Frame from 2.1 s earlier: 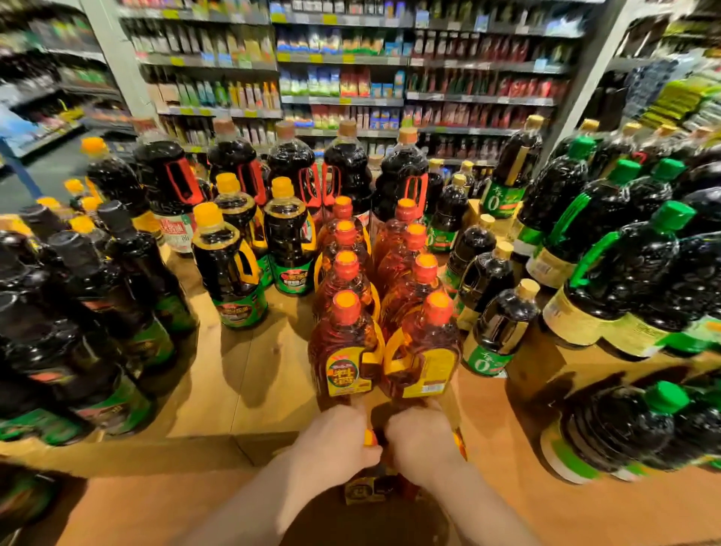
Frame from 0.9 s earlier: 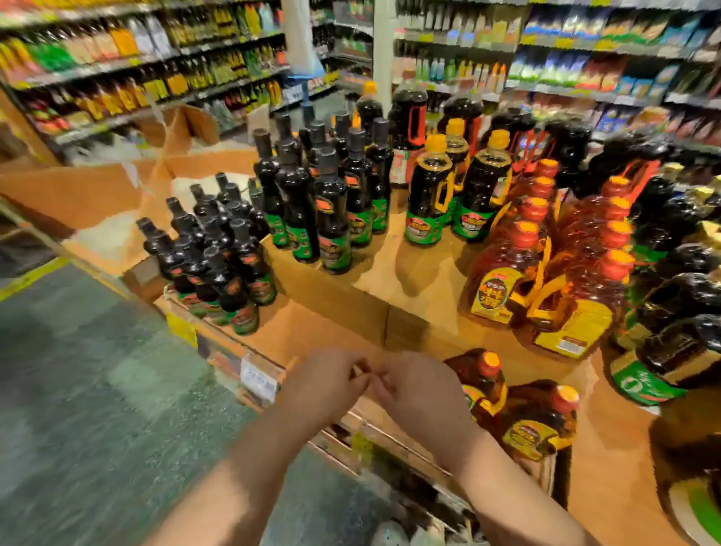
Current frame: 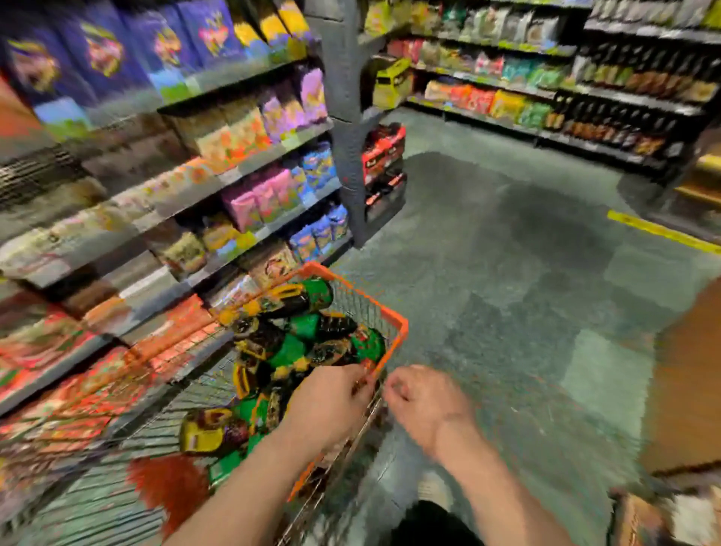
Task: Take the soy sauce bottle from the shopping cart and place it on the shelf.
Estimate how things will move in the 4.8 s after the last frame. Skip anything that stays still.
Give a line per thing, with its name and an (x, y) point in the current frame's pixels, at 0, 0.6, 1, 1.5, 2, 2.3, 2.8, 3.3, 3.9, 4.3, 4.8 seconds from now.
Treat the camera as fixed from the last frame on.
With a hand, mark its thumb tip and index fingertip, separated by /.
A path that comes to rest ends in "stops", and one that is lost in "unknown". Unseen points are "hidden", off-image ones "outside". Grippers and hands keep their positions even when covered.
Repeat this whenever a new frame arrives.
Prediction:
dark soy sauce bottle with yellow cap and green label: (293, 298) (293, 298) (293, 298) (289, 301) (300, 291) (333, 271) (588, 292) outside hidden hidden hidden
left hand: (372, 378)/(368, 381) (277, 301)/(279, 310) (252, 298)/(244, 313) (263, 300)/(252, 316) (291, 266)/(278, 261) (331, 233)/(315, 232) (708, 240)/(643, 235) unknown
right hand: (382, 374)/(381, 376) (324, 290)/(328, 298) (295, 289)/(291, 283) (287, 291)/(282, 290) (307, 270)/(308, 271) (342, 253)/(344, 256) (666, 277)/(652, 276) unknown

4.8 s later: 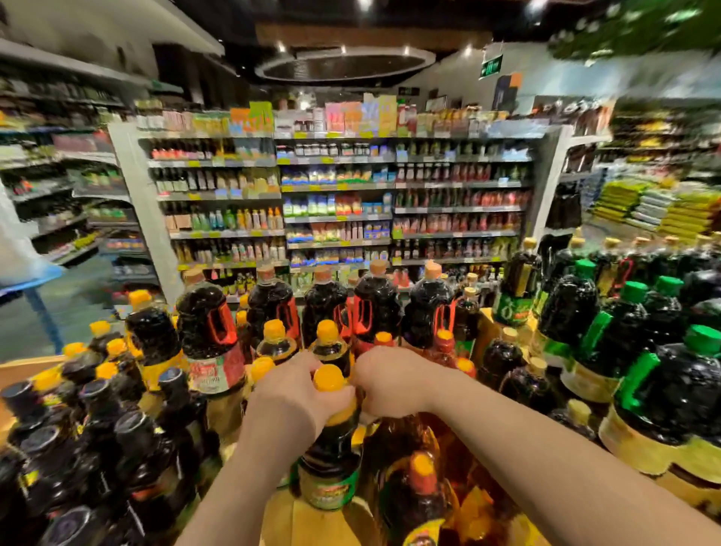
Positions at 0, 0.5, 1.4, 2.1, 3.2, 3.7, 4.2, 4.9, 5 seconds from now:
dark soy sauce bottle with yellow cap and green label: (330, 445) (330, 430) (335, 410) stops
left hand: (353, 379)/(325, 378) (348, 367)/(332, 361) (301, 430)/(296, 410) unknown
right hand: (358, 418)/(371, 393) (359, 394)/(369, 381) (288, 464)/(292, 437) unknown

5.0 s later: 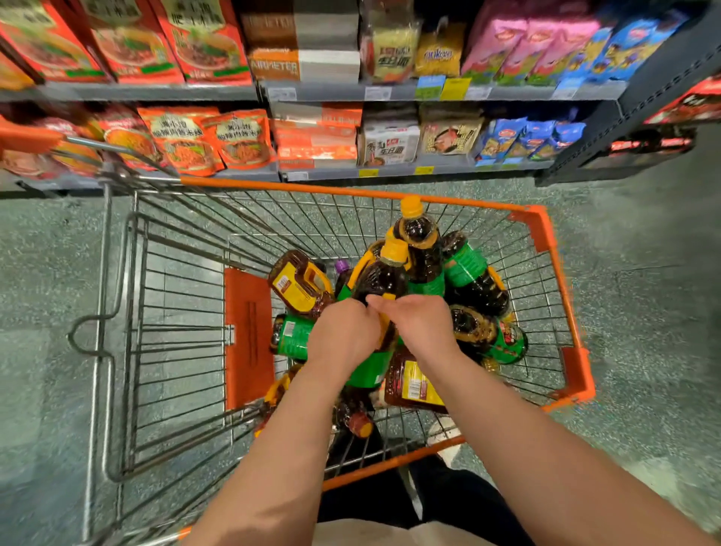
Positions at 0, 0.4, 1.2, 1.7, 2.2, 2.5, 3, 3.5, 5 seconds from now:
dark soy sauce bottle with yellow cap and green label: (377, 306) (528, 337) hidden hidden hidden hidden hidden hidden hidden
left hand: (368, 307)/(360, 334) (615, 302)/(527, 238) unknown
right hand: (372, 299)/(400, 327) (545, 346)/(574, 364) unknown

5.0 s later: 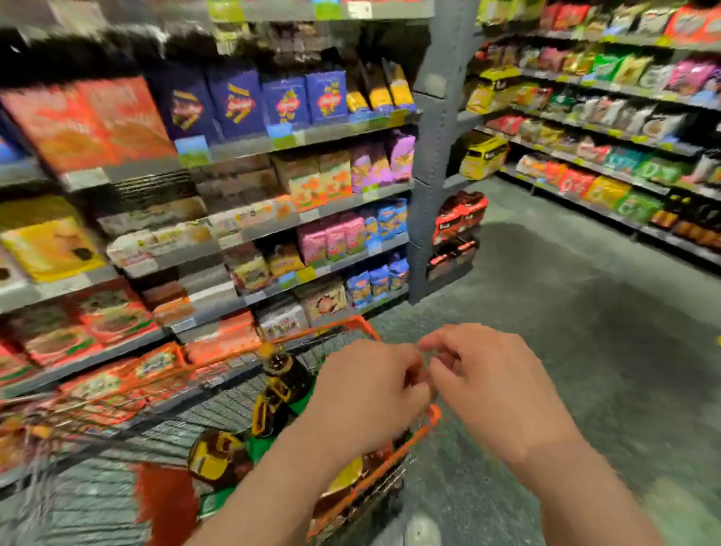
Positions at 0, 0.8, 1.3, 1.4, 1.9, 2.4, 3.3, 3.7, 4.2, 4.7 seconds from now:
dark soy sauce bottle with yellow cap and green label: (288, 377) (288, 377) (288, 369) (292, 367) (306, 339) (466, 378) hidden hidden hidden hidden
left hand: (425, 367)/(407, 374) (265, 366)/(265, 380) (280, 380)/(274, 385) (284, 379)/(276, 385) (309, 338)/(302, 358) (507, 358)/(475, 348) unknown
right hand: (430, 356)/(412, 345) (309, 373)/(307, 378) (281, 391)/(291, 393) (286, 392)/(295, 393) (304, 347)/(316, 360) (490, 398)/(519, 419) unknown

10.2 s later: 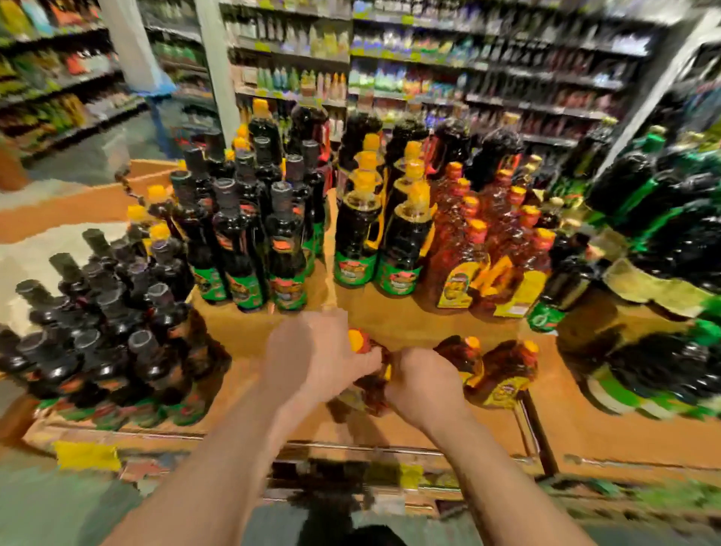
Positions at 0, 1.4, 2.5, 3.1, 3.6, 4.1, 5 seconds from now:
amber bottle with red cap and yellow label: (367, 377) (412, 340) hidden hidden hidden hidden hidden
left hand: (387, 344)/(343, 334) (421, 340)/(390, 330) unknown
right hand: (385, 372)/(397, 374) (404, 299)/(405, 309) unknown

